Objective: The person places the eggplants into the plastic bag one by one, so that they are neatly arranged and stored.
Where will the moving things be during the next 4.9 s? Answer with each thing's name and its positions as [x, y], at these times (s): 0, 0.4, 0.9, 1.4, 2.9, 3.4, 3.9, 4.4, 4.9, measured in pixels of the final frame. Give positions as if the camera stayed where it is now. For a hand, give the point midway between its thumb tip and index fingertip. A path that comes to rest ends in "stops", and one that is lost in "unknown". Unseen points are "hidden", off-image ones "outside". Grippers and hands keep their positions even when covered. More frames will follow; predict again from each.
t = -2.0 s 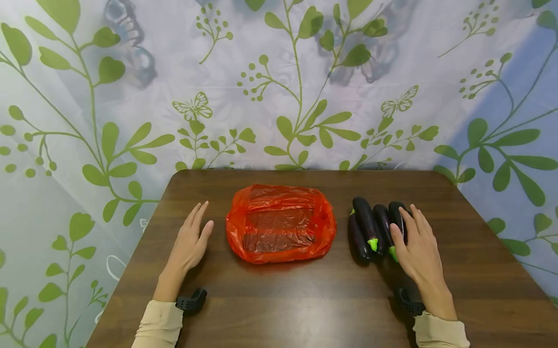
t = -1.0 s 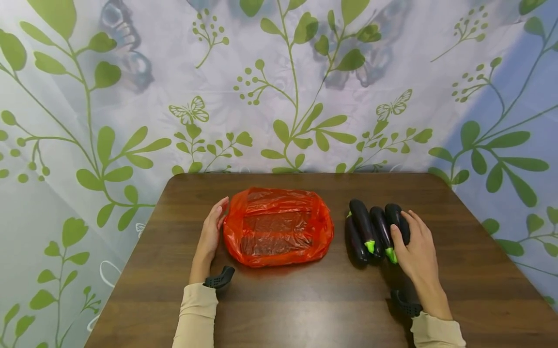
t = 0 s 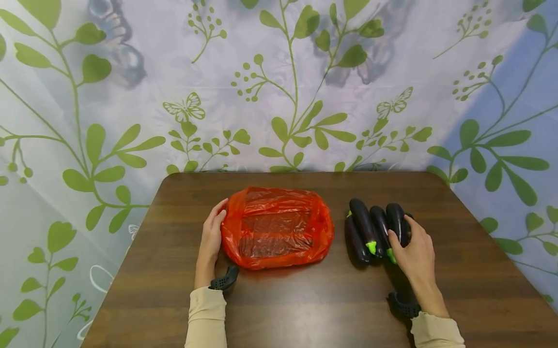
dark purple eggplant with green stem: [398, 222] [398, 223] [398, 221] [398, 220] [394, 213] [389, 209] [376, 201] [364, 197] [350, 196]
right hand: [404, 225] [405, 225] [407, 225] [408, 223] [404, 216] [398, 210] [386, 201] [373, 196] [360, 195]

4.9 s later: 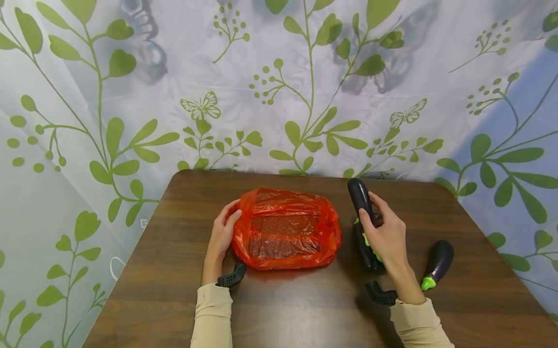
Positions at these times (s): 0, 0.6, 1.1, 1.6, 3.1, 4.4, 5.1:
dark purple eggplant with green stem: [361, 202] [346, 201] [330, 203] [318, 204] [290, 213] [272, 221] [263, 226]
right hand: [371, 202] [355, 201] [338, 202] [326, 203] [295, 211] [277, 217] [269, 223]

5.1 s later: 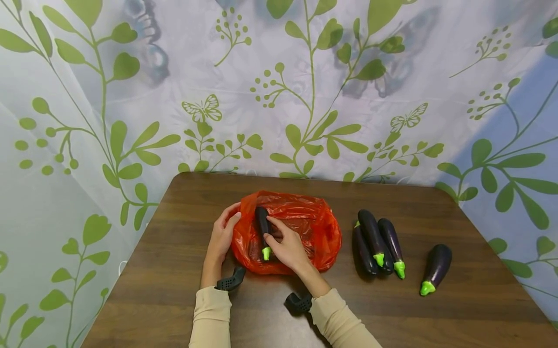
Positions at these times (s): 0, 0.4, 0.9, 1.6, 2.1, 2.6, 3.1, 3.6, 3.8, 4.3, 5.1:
right hand: [269, 226] [267, 227] [268, 231] [267, 236] [266, 237] [266, 237] [266, 238] [264, 238] [265, 237] [266, 234] [267, 227]

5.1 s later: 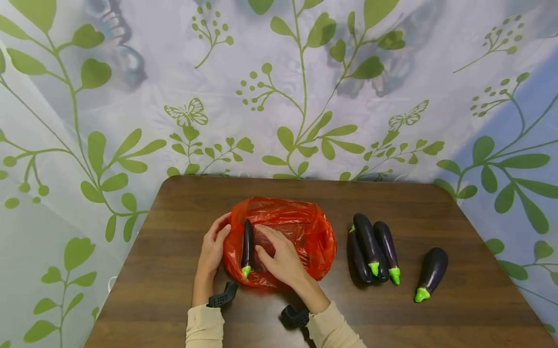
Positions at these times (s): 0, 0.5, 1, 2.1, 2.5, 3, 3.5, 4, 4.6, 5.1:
right hand: [259, 238] [264, 232] [266, 231] [272, 226] [276, 224] [286, 219] [297, 215] [310, 212] [330, 206] [348, 206]

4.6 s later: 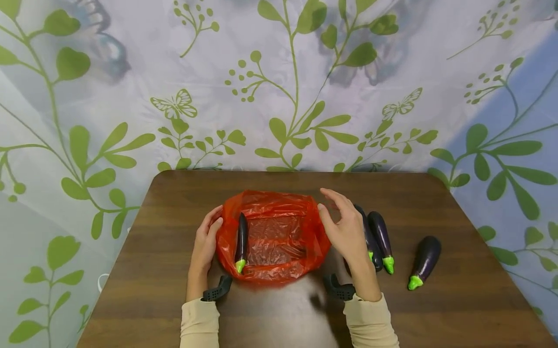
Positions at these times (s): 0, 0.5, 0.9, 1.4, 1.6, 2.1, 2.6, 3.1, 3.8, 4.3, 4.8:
dark purple eggplant with green stem: [364, 222] [364, 222] [364, 222] [364, 222] [364, 222] [364, 222] [364, 222] [364, 222] [360, 234] [362, 232] [357, 228]
right hand: [324, 199] [342, 198] [356, 196] [370, 198] [372, 201] [375, 206] [371, 210] [369, 211] [363, 214] [366, 211] [363, 205]

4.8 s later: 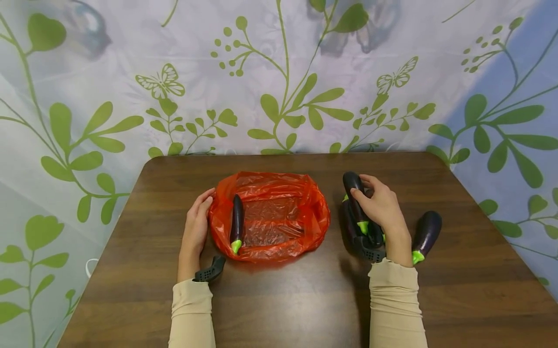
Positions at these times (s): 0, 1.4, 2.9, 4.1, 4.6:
dark purple eggplant with green stem: [356, 200] [336, 192] [315, 193] [298, 201] [288, 203]
right hand: [361, 182] [340, 175] [319, 177] [300, 183] [290, 186]

